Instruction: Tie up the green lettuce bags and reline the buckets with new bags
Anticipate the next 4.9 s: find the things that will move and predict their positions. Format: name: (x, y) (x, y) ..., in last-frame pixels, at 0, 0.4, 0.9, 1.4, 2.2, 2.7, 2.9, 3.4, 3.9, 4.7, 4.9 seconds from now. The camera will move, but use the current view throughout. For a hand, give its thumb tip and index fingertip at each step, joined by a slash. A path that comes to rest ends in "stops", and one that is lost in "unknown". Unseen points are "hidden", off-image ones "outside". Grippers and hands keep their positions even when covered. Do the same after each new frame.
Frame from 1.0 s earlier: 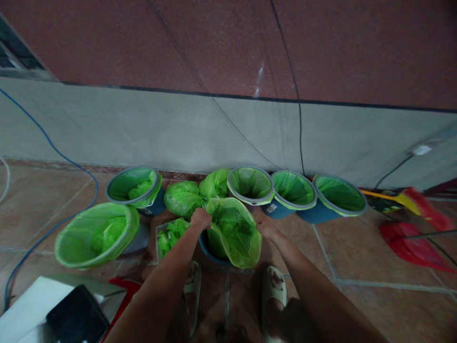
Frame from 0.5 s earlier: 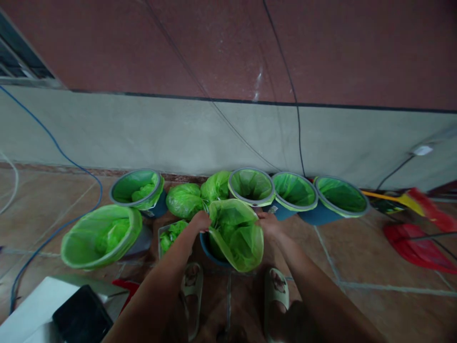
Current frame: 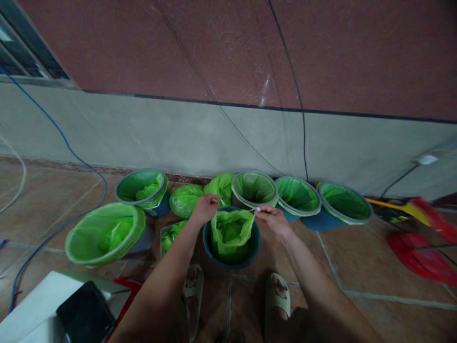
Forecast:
left hand: (217, 205)/(220, 201) (239, 201)/(241, 194) (234, 207)/(240, 200) (235, 210)/(240, 216) (240, 214)/(240, 223) (240, 218)/(248, 219) (240, 215)/(245, 217) (238, 211)/(237, 215) (232, 205)/(235, 211) (239, 215)/(242, 219) (238, 217)/(239, 216)
right hand: (254, 212)/(255, 212) (252, 200)/(255, 200) (240, 203)/(239, 210) (258, 195)/(257, 193) (244, 217)/(244, 225) (247, 219)/(240, 218) (242, 218)/(239, 220) (249, 215)/(246, 220) (251, 212)/(247, 212) (246, 217)/(243, 205) (242, 217)/(239, 214)

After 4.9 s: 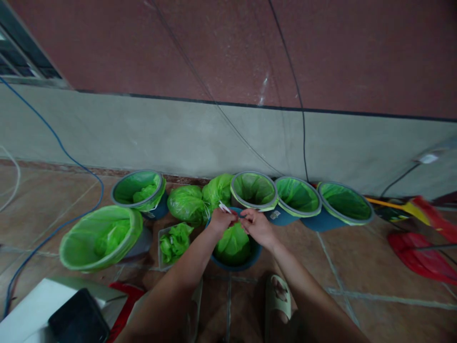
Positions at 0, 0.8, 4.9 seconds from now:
filled green drawstring bag: (233, 242) (234, 245) (190, 184)
left hand: (237, 220)/(238, 219) (235, 218)/(238, 207) (178, 252)/(168, 246)
right hand: (241, 220)/(239, 217) (240, 218)/(235, 225) (194, 189)/(198, 185)

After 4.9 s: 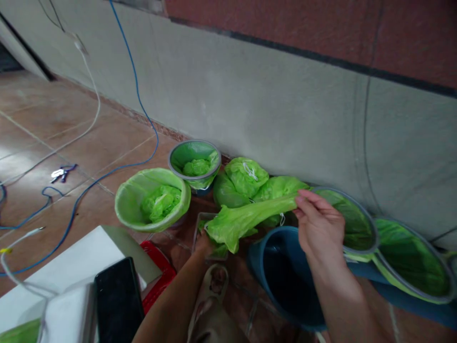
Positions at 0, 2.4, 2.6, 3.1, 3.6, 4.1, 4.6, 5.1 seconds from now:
empty green plastic bag: (243, 218) outside hidden hidden hidden hidden hidden hidden
left hand: (214, 243)/(204, 230) (346, 317)/(340, 266) (424, 332)/(405, 312) unknown
right hand: (297, 198)/(300, 192) outside unknown

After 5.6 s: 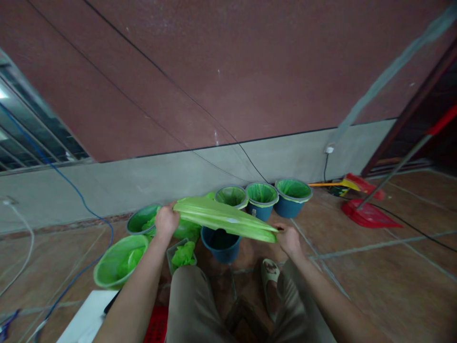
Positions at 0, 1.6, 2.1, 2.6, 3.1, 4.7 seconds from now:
empty green plastic bag: (224, 219) (223, 219) (219, 231) (222, 252) (227, 262) (247, 260)
left hand: (174, 212)/(177, 205) (177, 217)/(178, 213) (202, 229)/(202, 227) (185, 243)/(187, 240) (183, 248)/(183, 245) (177, 223)/(184, 228)
right hand: (274, 232)/(270, 228) (277, 237)/(275, 215) (235, 285)/(226, 270) (249, 201)/(252, 203) (266, 233)/(259, 237) (317, 222)/(300, 229)

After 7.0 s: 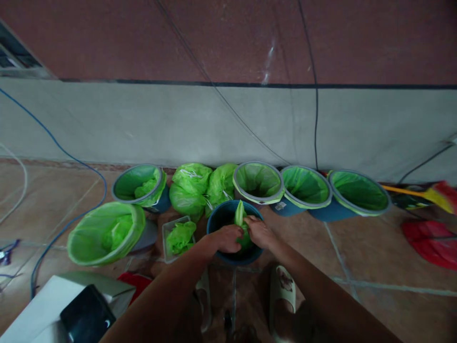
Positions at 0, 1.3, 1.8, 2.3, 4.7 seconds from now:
right hand: (249, 230)/(243, 223) (267, 254)/(273, 259) (256, 233)/(254, 234) (262, 229)/(263, 214) (259, 255)/(258, 255)

